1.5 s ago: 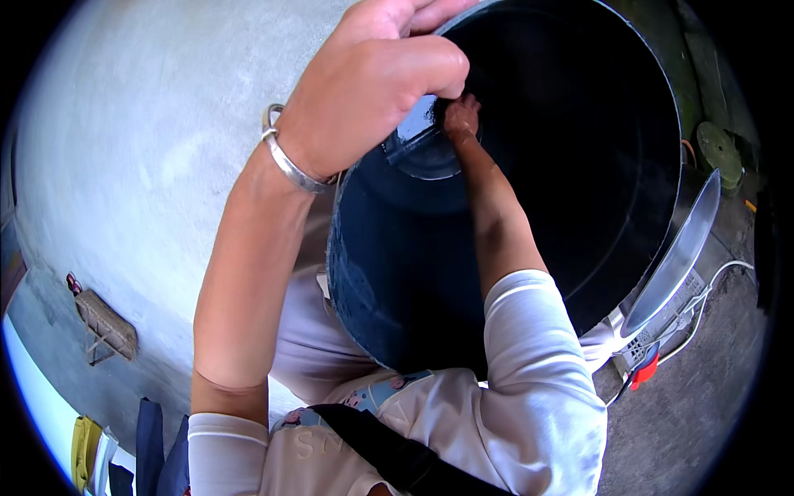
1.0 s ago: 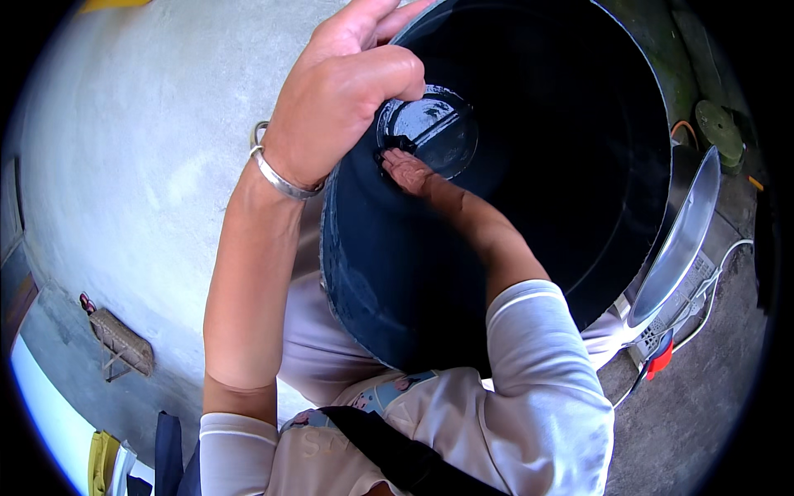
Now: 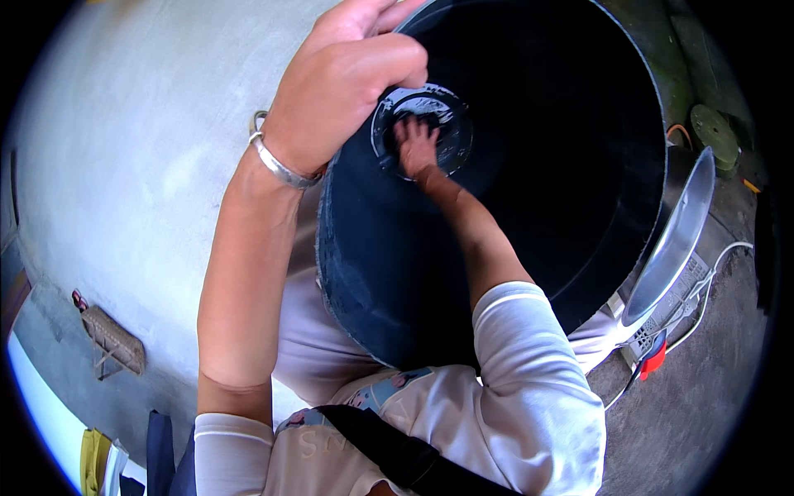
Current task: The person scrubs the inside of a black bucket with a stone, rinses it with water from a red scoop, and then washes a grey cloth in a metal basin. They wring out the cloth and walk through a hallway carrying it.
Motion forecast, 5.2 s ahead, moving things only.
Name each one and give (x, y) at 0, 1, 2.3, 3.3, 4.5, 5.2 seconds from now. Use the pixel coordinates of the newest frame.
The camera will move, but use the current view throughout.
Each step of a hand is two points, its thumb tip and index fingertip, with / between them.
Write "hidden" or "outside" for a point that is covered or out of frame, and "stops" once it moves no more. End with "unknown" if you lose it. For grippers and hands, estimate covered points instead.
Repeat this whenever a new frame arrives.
large black bucket: (491, 176) (480, 191) (476, 189) (472, 209) (525, 182) (520, 186)
black scrubbing stone: (414, 126) hidden (477, 93) (437, 204) hidden (391, 130)
left hand: (429, 75)/outside (422, 72)/outside (424, 61)/outside (404, 78)/outside (434, 77)/outside (433, 94)/outside
right hand: (404, 141)/(401, 122) (379, 78)/(389, 67) (477, 112)/(469, 93) (437, 210)/(434, 205) (394, 83)/(410, 68) (380, 149)/(385, 125)

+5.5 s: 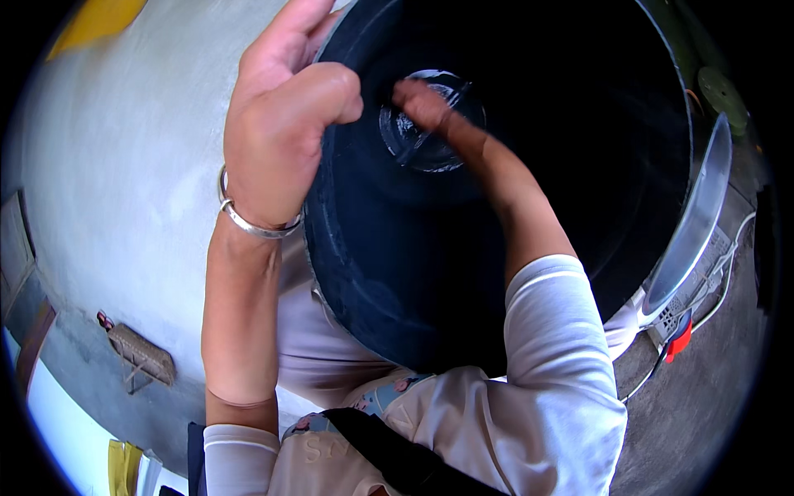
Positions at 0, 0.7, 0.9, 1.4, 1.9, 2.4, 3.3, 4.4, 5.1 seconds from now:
large black bucket: (499, 171) (494, 180) (501, 188) (483, 170) (501, 192) (496, 202) (521, 190) (460, 104) (392, 79)
black scrubbing stone: (403, 94) (437, 168) (446, 157) (469, 130) (396, 154) (439, 171) (403, 162) (440, 192) hidden
left hand: (337, 82)/outside (358, 103)/outside (380, 94)/outside (349, 82)/outside (370, 92)/outside (378, 97)/outside (341, 62)/outside (287, 8)/outside (229, 29)/outside
right hand: (406, 104)/(394, 101) (427, 175)/(434, 165) (379, 143)/(377, 133) (461, 140)/(465, 121) (388, 161)/(392, 154) (435, 186)/(436, 177) (392, 158)/(397, 146) (574, 383)/(572, 379) (659, 382)/(657, 379)

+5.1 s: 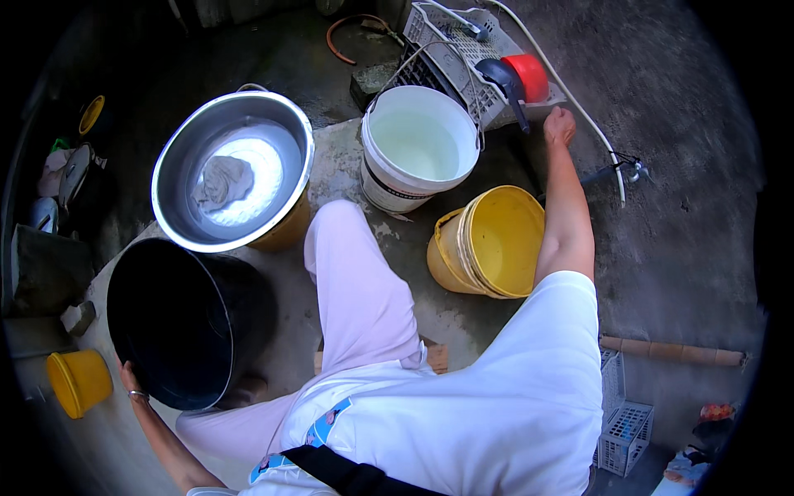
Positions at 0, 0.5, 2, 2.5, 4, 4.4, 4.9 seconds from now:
large black bucket: (189, 322) (189, 344) (192, 318) (189, 310) (191, 328) stops
red plastic scoop: (526, 78) (529, 75) (550, 235) (522, 241) (140, 305) (161, 298) (160, 198)
left hand: (130, 362)/(121, 346) (133, 377)/(126, 373) (142, 370)/(138, 368) (137, 362)/(114, 358) (161, 314)/(164, 294) (169, 314)/(175, 304) (173, 314)/(181, 304)
right hand: (557, 106)/(558, 109) (540, 79)/(548, 83) (540, 284)/(550, 278) (528, 251)/(530, 263) (190, 340)/(193, 334) (222, 331)/(213, 314) (239, 216)/(227, 193)

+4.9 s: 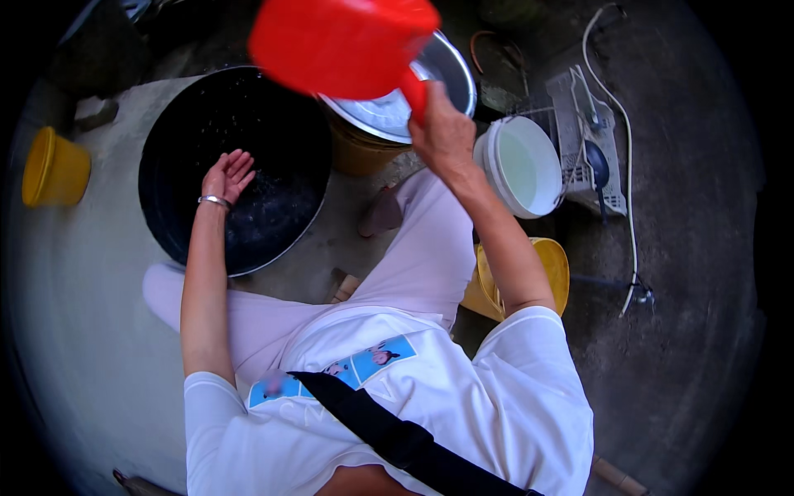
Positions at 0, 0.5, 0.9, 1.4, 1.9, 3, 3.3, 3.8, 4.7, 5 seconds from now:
large black bucket: (238, 171) (238, 171) (238, 171) (245, 170) (233, 172) (184, 148) (185, 154) (182, 158) stops
red plastic scoop: (344, 43) (572, 185) (522, 172) (510, 171) stops
left hand: (226, 153)/(239, 150) (233, 158)/(241, 155) (222, 147)/(221, 138) (157, 197)/(147, 182) (156, 168)/(149, 146) (153, 151)/(157, 124) stops
right hand: (416, 115)/(427, 92) (536, 207)/(535, 209) (530, 186)/(518, 191) (331, 174)/(353, 129) (251, 171)/(240, 165) (290, 230)/(293, 225) (232, 201)/(230, 201) (278, 254)/(279, 248) (275, 244)/(274, 240) (257, 180)/(253, 172)

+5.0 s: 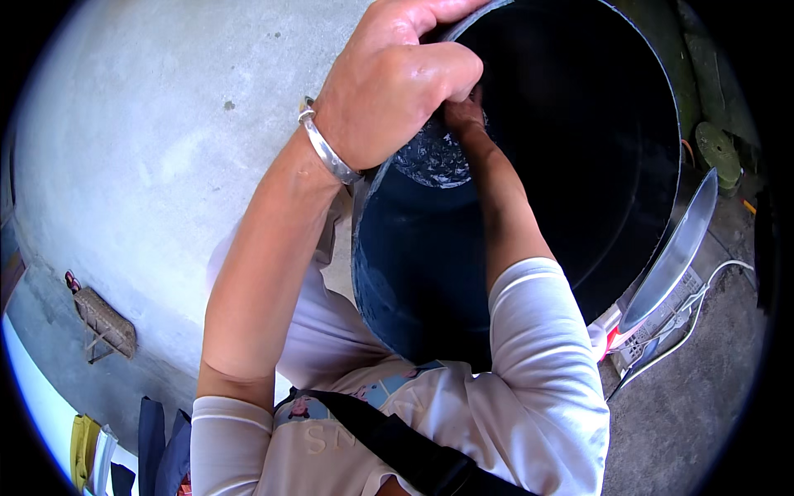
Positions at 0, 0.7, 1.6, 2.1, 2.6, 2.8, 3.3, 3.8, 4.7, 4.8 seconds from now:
large black bucket: (516, 184) (512, 170) (520, 150) (505, 172) (489, 196) (452, 182) (438, 169) (439, 167) (475, 196) (500, 193)
left hand: (457, 71)/outside (464, 62)/outside (481, 60)/outside (467, 72)/(494, 24) (499, 57)/outside (505, 81)/(527, 27) (508, 71)/(522, 26) (512, 67)/(523, 32) (515, 73)/(527, 24) (515, 63)/(525, 5)
right hand: (438, 102)/(438, 86) (455, 104)/(456, 93) (400, 138)/(400, 118) (457, 139)/(467, 126) (448, 114)/(445, 106) (425, 89)/(421, 81) (391, 76)/(386, 72) (389, 77)/(383, 76) (400, 103)/(390, 104) (396, 121)/(385, 122)

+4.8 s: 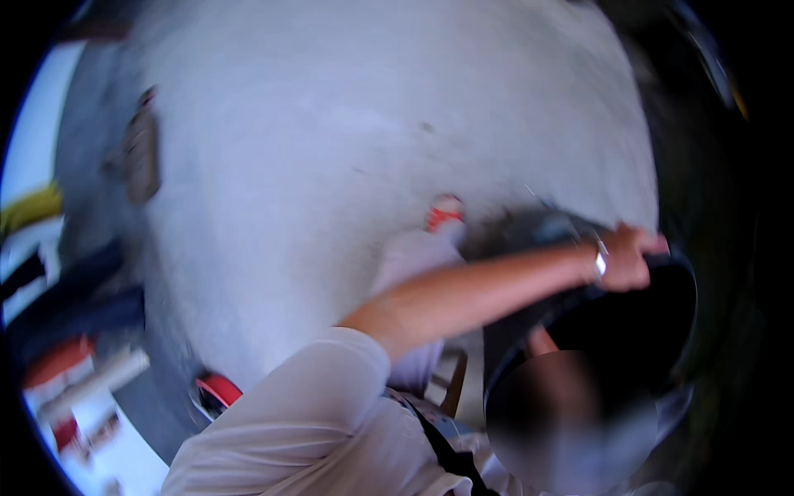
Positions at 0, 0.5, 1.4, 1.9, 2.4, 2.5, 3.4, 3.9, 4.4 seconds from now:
large black bucket: (589, 329) (592, 343) (592, 347) (594, 345) (587, 349) (584, 341) (580, 326) (587, 279) (633, 305)
black scrubbing stone: hidden hidden (503, 285) (506, 311) (597, 358) (607, 365) hidden hidden hidden
left hand: (639, 276)/(658, 253) (626, 269)/(658, 247) (627, 263)/(652, 243) (634, 239)/(657, 217) (616, 234)/(655, 217) (611, 228)/(648, 211) (611, 213)/(639, 196) (582, 138)/(594, 120) (556, 109)/(566, 108)
right hand: (528, 244)/(520, 239) (499, 254)/(492, 247) (499, 271)/(489, 281) (502, 304)/(495, 309) (587, 352)/(599, 345) (599, 360)/(611, 354) (500, 442)/(538, 428) (530, 390)/(535, 390) (659, 333)/(673, 326)

